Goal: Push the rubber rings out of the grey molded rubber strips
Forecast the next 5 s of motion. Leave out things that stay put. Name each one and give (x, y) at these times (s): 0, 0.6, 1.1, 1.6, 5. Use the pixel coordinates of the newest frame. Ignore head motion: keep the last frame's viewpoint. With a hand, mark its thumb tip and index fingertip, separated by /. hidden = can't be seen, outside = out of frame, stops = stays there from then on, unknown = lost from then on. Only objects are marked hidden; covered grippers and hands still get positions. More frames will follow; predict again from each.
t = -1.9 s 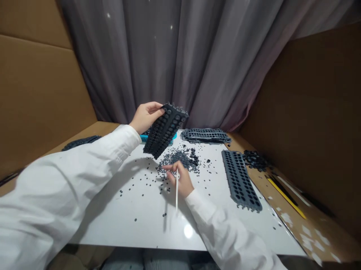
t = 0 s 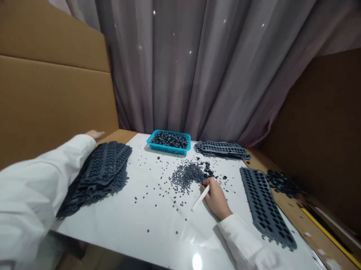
grey molded rubber strip with dimples: (265, 205) (265, 205) (260, 190) (259, 191) hidden
white pen-like poking tool: (201, 197) (203, 198) (244, 193) (254, 197) (130, 239)
left hand: (115, 125)/(113, 123) (120, 156)/(120, 148) (159, 158)/(159, 154) (177, 152)/(178, 157) unknown
right hand: (204, 186)/(205, 186) (206, 186)/(207, 185) (246, 193)/(255, 191) (256, 196)/(269, 200) (124, 229)/(124, 213)

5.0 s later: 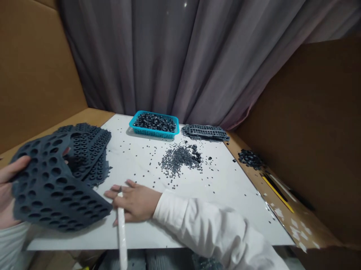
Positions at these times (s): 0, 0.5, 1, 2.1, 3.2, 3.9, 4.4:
grey molded rubber strip with dimples: hidden (86, 174) (122, 171) (132, 173) stops
white pen-like poking tool: (122, 232) (170, 183) (200, 172) (218, 160) (254, 157) stops
pile of small grey rubber discs: (177, 158) (178, 157) (177, 158) (187, 155) (194, 151) (198, 161) (180, 158)
right hand: (114, 225)/(111, 208) (167, 175)/(163, 161) (199, 161)/(200, 162) (217, 154)/(215, 158) (246, 151)/(240, 155) (248, 151)/(242, 156) (244, 151)/(241, 155)

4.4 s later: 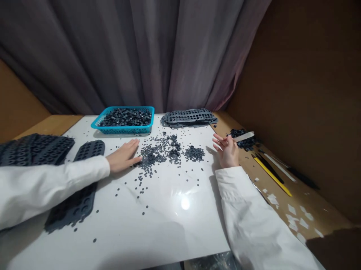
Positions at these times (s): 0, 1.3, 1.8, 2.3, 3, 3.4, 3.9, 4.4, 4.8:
white pen-like poking tool: (241, 138) (233, 140) (231, 139) (231, 139) (231, 140) (228, 141) (228, 140) (226, 141) (225, 141)
blue plastic basket of rubber rings: (125, 119) (125, 119) (125, 119) (125, 119) (111, 117) stops
left hand: (143, 156)/(139, 141) (157, 165)/(156, 148) (125, 146)/(122, 137) (133, 151)/(134, 137) (106, 125)/(103, 120) (135, 143)/(135, 136) (133, 138)/(131, 131) (153, 168)/(159, 148) (162, 160)/(162, 150)
right hand: (228, 134)/(224, 139) (223, 135)/(220, 141) (222, 134)/(218, 141) (221, 133)/(218, 141) (221, 134)/(218, 142) (218, 135)/(216, 142) stops

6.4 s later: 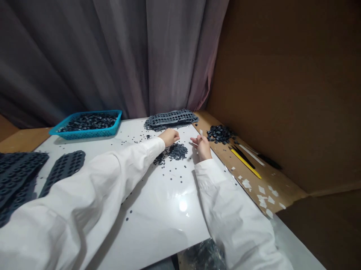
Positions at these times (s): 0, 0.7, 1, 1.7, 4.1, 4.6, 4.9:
white pen-like poking tool: (201, 136) (202, 136) (200, 138) (198, 139) hidden (191, 143) (191, 143)
blue plastic basket of rubber rings: (88, 124) (88, 124) (88, 124) (88, 124) (69, 129) outside outside
left hand: (181, 139)/(179, 137) (150, 134)/(150, 131) (148, 143)/(148, 137) (134, 141)/(135, 134) (88, 135)/(87, 130) (6, 135)/outside unknown

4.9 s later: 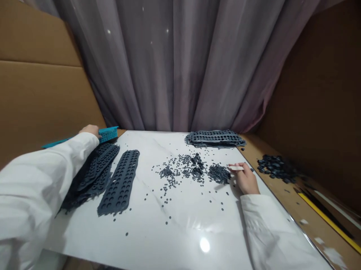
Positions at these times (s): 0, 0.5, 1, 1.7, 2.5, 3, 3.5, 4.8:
white pen-like poking tool: (235, 168) (235, 169) (236, 168) (236, 169) (232, 170) hidden hidden (235, 152)
blue plastic basket of rubber rings: (82, 137) (90, 141) stops
pile of small grey rubber discs: (189, 169) (189, 169) (200, 169) (200, 171) (200, 172) (200, 172) (200, 172) (208, 171)

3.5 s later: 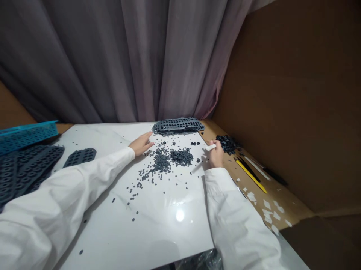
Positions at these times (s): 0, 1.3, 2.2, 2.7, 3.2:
grey molded rubber strip with dimples: (80, 157) (80, 157) (80, 157) (80, 157) (68, 181)
white pen-like poking tool: hidden (197, 137) (217, 134) (128, 235) (147, 209)
left hand: (154, 146)/(155, 138) (174, 156)/(178, 148) (149, 158)/(151, 151) (87, 210)/(97, 196) (75, 205)/(86, 195)

